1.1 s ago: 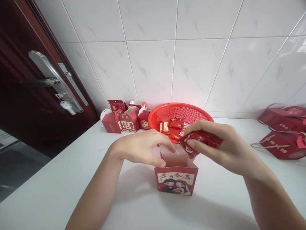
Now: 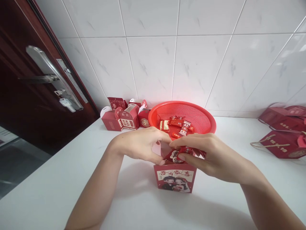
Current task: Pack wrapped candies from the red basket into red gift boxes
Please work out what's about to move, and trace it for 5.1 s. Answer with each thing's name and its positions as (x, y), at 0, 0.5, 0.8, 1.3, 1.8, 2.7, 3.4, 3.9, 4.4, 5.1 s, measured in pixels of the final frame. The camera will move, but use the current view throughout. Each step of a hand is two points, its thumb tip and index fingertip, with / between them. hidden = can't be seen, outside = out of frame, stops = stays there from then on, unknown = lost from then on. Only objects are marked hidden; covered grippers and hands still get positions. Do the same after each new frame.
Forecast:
red gift bag with bride and groom picture: (175, 175) (175, 175) (175, 175) (175, 175) (182, 176) stops
red snack packet with black character: (197, 152) (198, 149) (196, 148) (203, 149) (193, 144) (190, 122) (188, 120) (185, 122) (187, 124) (190, 144)
left hand: (164, 162)/(171, 158) (164, 161)/(178, 152) (163, 161)/(177, 154) (163, 161)/(176, 150) (191, 153)/(189, 157) (181, 116)/(190, 125) (184, 121)/(190, 118) (184, 121)/(189, 122) (185, 128)/(185, 124) (173, 160)/(179, 157)
right hand: (183, 153)/(170, 154) (183, 150)/(179, 151) (180, 149)/(180, 155) (192, 118)/(190, 134) (201, 117)/(190, 127) (195, 119)/(201, 122) (191, 121)/(190, 118) (193, 117)/(192, 121) (195, 118)/(194, 121) (193, 138)/(192, 138)

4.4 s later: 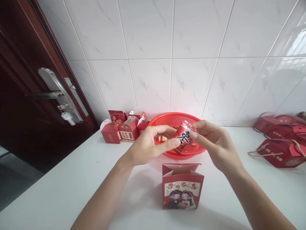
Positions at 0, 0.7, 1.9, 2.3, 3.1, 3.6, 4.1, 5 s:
red gift bag with bride and groom picture: (181, 188) (182, 187) (181, 192) (182, 189) (187, 200) (188, 197) (185, 210) (185, 218)
red snack packet with black character: (184, 136) (188, 156) (178, 178) (181, 188) (181, 188) hidden hidden hidden
left hand: (182, 142)/(182, 137) (172, 173)/(178, 170) (171, 192)/(177, 164) (173, 191)/(179, 161) (180, 206)/(186, 196) (182, 190)/(184, 161) (182, 181)/(183, 171) (182, 186)/(174, 176)
right hand: (190, 132)/(190, 134) (189, 151)/(188, 151) (183, 166)/(185, 178) (188, 162)/(188, 169) (197, 213)/(187, 175) (196, 179)/(192, 180) (197, 187)/(187, 173) (195, 193)/(191, 184)

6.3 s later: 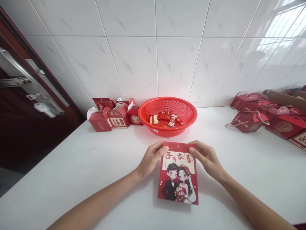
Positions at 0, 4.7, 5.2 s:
red double-happiness gift box: (99, 120) (98, 123) (104, 143)
left hand: (169, 146)/(168, 153) (90, 115)/(93, 116) (106, 122)/(108, 123)

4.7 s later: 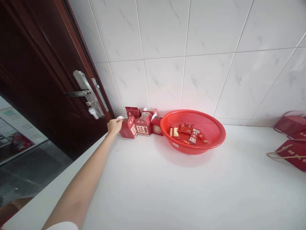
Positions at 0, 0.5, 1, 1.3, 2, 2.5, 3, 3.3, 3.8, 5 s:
red double-happiness gift box: (127, 128) (133, 151) (178, 167) (184, 167) (183, 180) (182, 179) (185, 174) (185, 176) (184, 177) (188, 174)
left hand: (122, 120)/(124, 121) (136, 130)/(136, 130) (178, 146)/(186, 147) (170, 153)/(182, 146) (164, 183)/(177, 149) (163, 182)/(175, 149) (167, 176)/(177, 146) stops

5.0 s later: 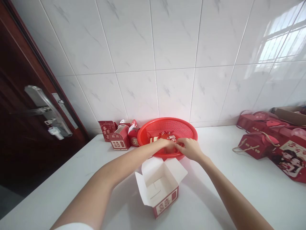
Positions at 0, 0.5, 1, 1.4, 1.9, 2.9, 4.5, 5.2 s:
long red and white wrapped candy: (172, 138) (172, 138) (172, 138) (171, 142) (171, 143) (175, 132) stops
right hand: (177, 144)/(178, 150) (177, 145)/(180, 150) (177, 145)/(181, 150) (177, 145)/(179, 150) (177, 145)/(179, 150) (177, 137)/(179, 137) (179, 134)/(182, 134) (179, 134)/(182, 135)

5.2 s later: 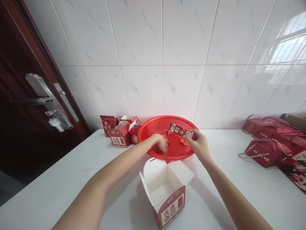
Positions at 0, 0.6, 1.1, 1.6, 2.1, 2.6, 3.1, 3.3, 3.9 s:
long red and white wrapped candy: (181, 131) (181, 131) (183, 131) (184, 133) (182, 137) (184, 140) stops
small red and gold wrapped candy: hidden (168, 139) (169, 131) (171, 129) (174, 124) (181, 124) (183, 131) (184, 130) (185, 133)
left hand: (162, 160)/(163, 160) (170, 145)/(170, 144) (171, 135)/(168, 134) (173, 130)/(169, 131) (178, 128)/(176, 127) (184, 127)/(182, 126) (184, 133)/(187, 128) (184, 131)/(188, 128) (188, 135)/(187, 129)
right hand: (183, 135)/(186, 136) (184, 135)/(186, 136) (185, 134)/(187, 134) (185, 137)/(186, 137) (183, 134)/(186, 138) (185, 130)/(184, 131) (188, 130)/(187, 132) (189, 127)/(187, 132) (185, 130)/(186, 130)

